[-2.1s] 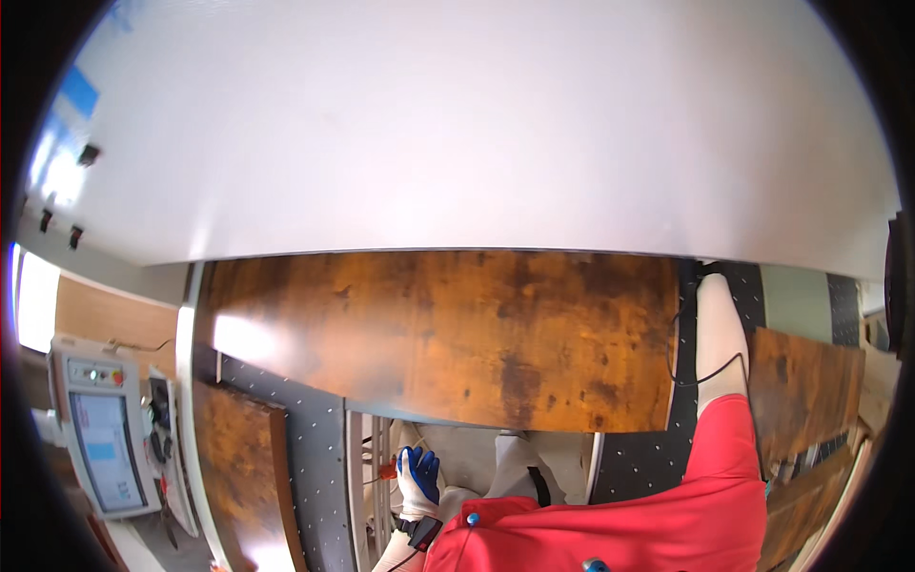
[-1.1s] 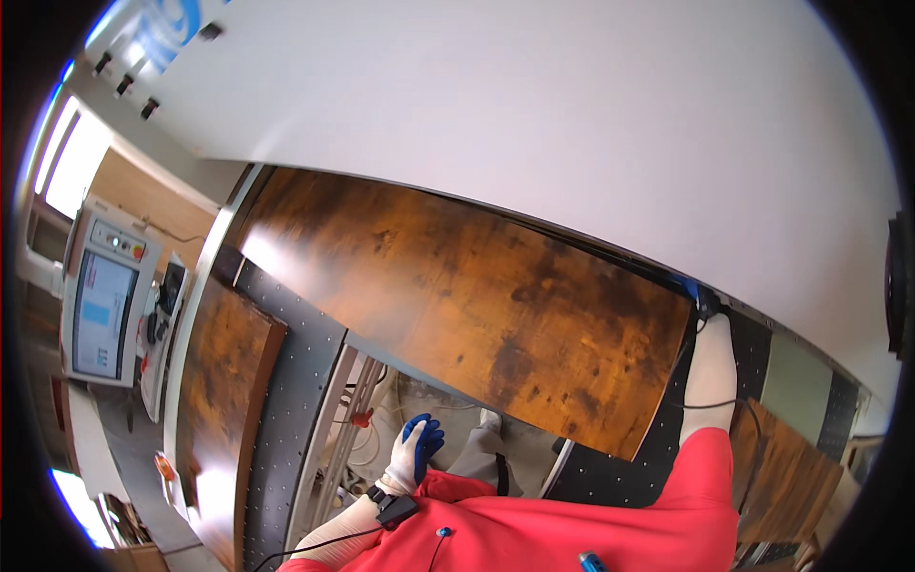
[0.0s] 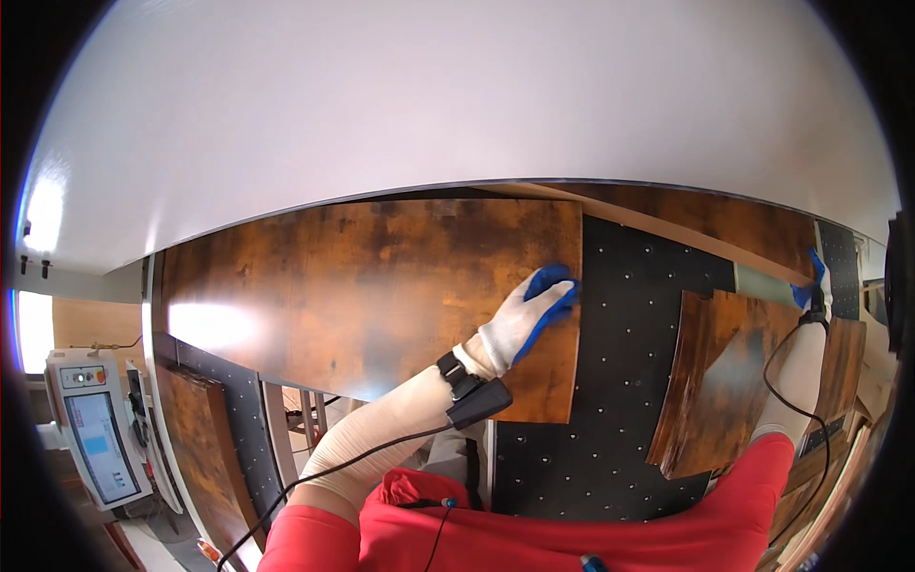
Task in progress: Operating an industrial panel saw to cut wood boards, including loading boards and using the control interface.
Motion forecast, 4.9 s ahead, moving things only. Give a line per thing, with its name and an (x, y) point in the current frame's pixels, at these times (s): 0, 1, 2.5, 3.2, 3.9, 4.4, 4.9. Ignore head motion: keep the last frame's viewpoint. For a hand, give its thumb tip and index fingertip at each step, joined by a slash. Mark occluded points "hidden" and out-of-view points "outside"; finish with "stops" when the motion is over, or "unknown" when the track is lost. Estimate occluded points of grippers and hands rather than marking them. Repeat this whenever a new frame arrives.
bundle of narrow wood-grain offcuts: (679, 217) (741, 388) outside outside outside hidden hidden
stack of brown wood-grain panels: (379, 293) (287, 342) stops
left hand: (566, 284)/(571, 272) (630, 230)/(639, 231) outside outside unknown

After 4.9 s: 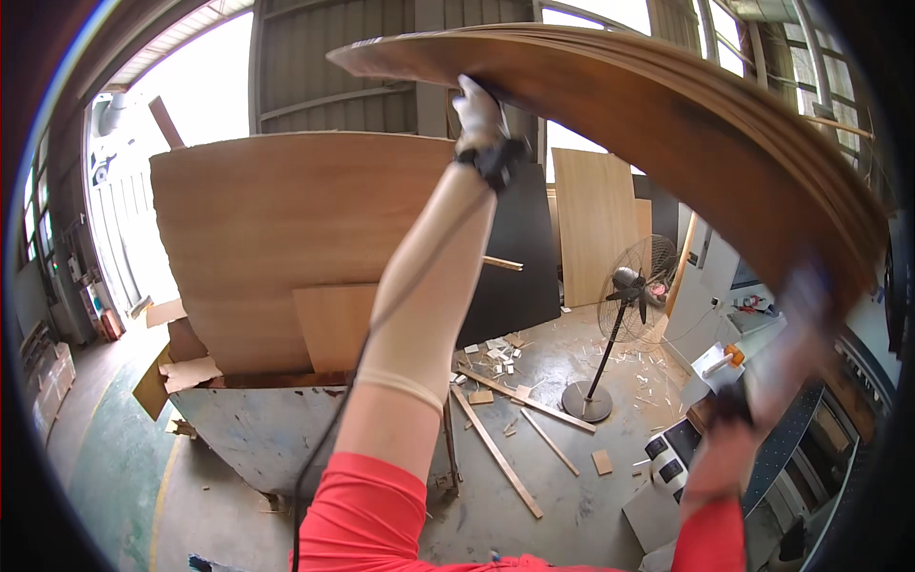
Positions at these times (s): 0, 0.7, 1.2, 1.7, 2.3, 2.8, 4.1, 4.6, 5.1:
stack of brown wood-grain panels: (830, 369) (830, 369) (830, 369) (830, 369) (830, 369) (830, 369) (810, 369) (823, 377) (826, 388)
left hand: (446, 76)/(475, 86) outside outside/(670, 565) outside (786, 542)/(785, 542) (801, 459)/(798, 461) (834, 399)/(829, 412) (832, 405)/(822, 413) (815, 425)/(814, 429)
right hand: (769, 302)/(780, 278) outside outside unknown

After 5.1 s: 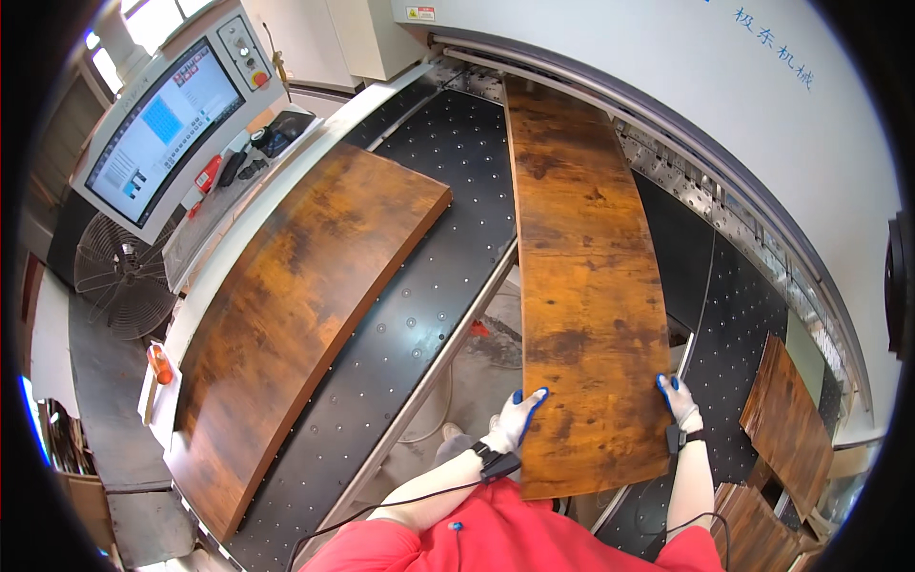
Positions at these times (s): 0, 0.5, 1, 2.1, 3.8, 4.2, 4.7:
stack of brown wood-grain panels: (586, 272) (561, 306) (468, 372) (472, 318) (522, 233) (513, 260) (500, 242)
stack of brown wood-grain panels: (293, 322) (293, 322) (302, 349) (333, 262) (390, 200) stops
left hand: (543, 392)/(548, 390) (417, 430)/(402, 410) (206, 522)/(202, 510) (256, 408)/(238, 393) (384, 494)/(395, 481) (389, 479)/(398, 472) (394, 479)/(404, 474)
right hand: (662, 376)/(662, 377) (614, 397)/(608, 387) (505, 451)/(505, 451) (507, 427)/(509, 417) (638, 219)/(632, 208) unknown

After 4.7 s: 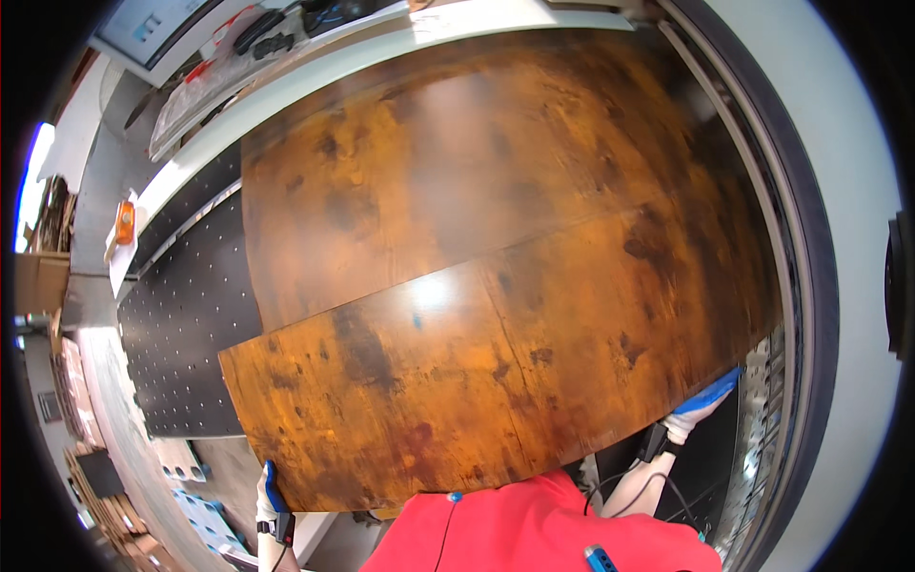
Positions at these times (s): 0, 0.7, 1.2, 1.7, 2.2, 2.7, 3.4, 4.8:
stack of brown wood-grain panels: (515, 357) (505, 342) (431, 385) (474, 397) (516, 359) (545, 287) (584, 334) (565, 340)
stack of brown wood-grain panels: (450, 172) (450, 172) (450, 172) (450, 172) (399, 157) (551, 194) stops
left hand: (268, 459)/(284, 448) (324, 444)/(345, 434) (359, 443)/(358, 420) (262, 382)/(263, 337) (263, 264)/(260, 232) (296, 394)/(325, 380) (325, 411)/(356, 398) outside
right hand: (722, 387)/(732, 365) (760, 311)/(748, 301) (457, 479)/(450, 446) (486, 480)/(487, 446) (472, 454)/(459, 426) (666, 507)/(676, 485) (734, 362)/(737, 350) outside

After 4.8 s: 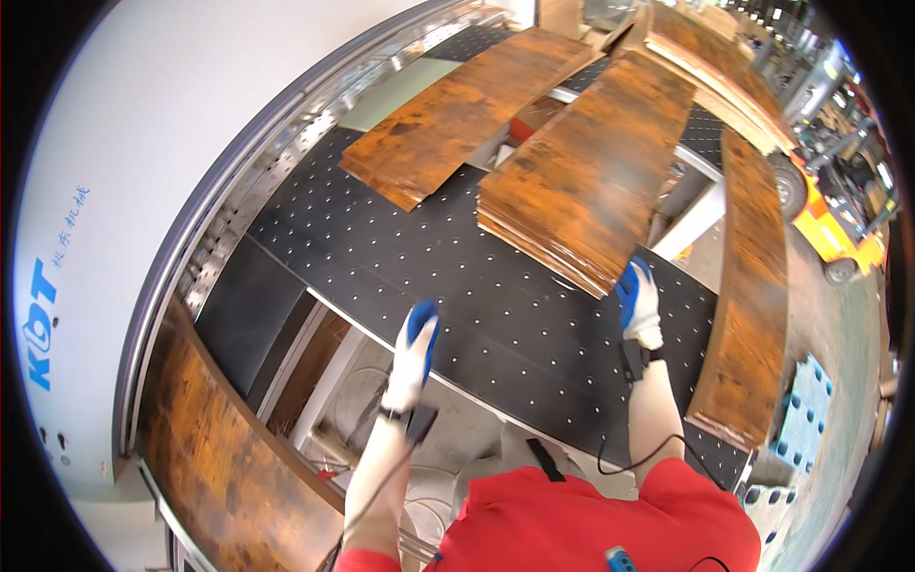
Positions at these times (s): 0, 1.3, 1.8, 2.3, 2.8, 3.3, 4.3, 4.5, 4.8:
single brown wood-grain panel: (600, 164) (610, 179) (582, 234) (474, 359) (432, 468) outside outside outside outside
left hand: (432, 321)/(427, 303) (493, 238)/(484, 229) (464, 346)/(463, 335) (290, 519)/(296, 506) outside outside outside outside outside
right hand: (622, 276)/(628, 259) (625, 303)/(621, 299) (556, 391)/(544, 390) (633, 290)/(619, 280) (608, 307)/(578, 304) (463, 390)/(433, 375) (310, 545)/(300, 534) (300, 542)/(282, 517) (246, 517)/(230, 489)

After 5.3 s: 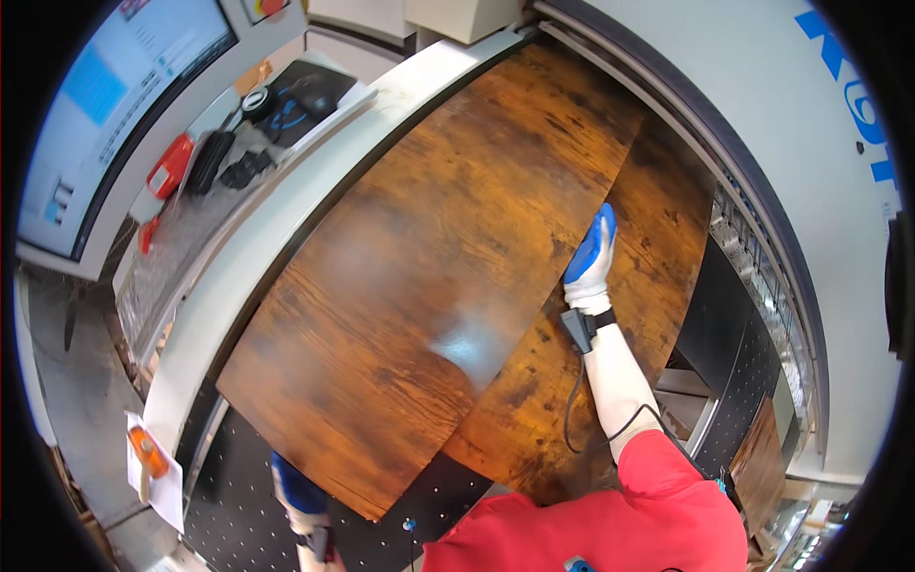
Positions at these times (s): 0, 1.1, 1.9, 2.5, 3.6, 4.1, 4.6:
single brown wood-grain panel: (436, 272) (464, 220) (433, 228) stops
black computer mouse: (317, 100) (317, 100) (299, 83) (291, 79) (291, 82) (294, 79) (299, 79)
left hand: (282, 455)/(282, 433) (347, 362)/(313, 345) (282, 516)/(250, 518) (274, 546)/(256, 554) unknown
right hand: (604, 215)/(606, 200) (579, 206)/(599, 191) (315, 111)/(316, 81) (314, 98)/(317, 72) (312, 98)/(314, 75) (309, 100)/(311, 75) (314, 98)/(321, 73)

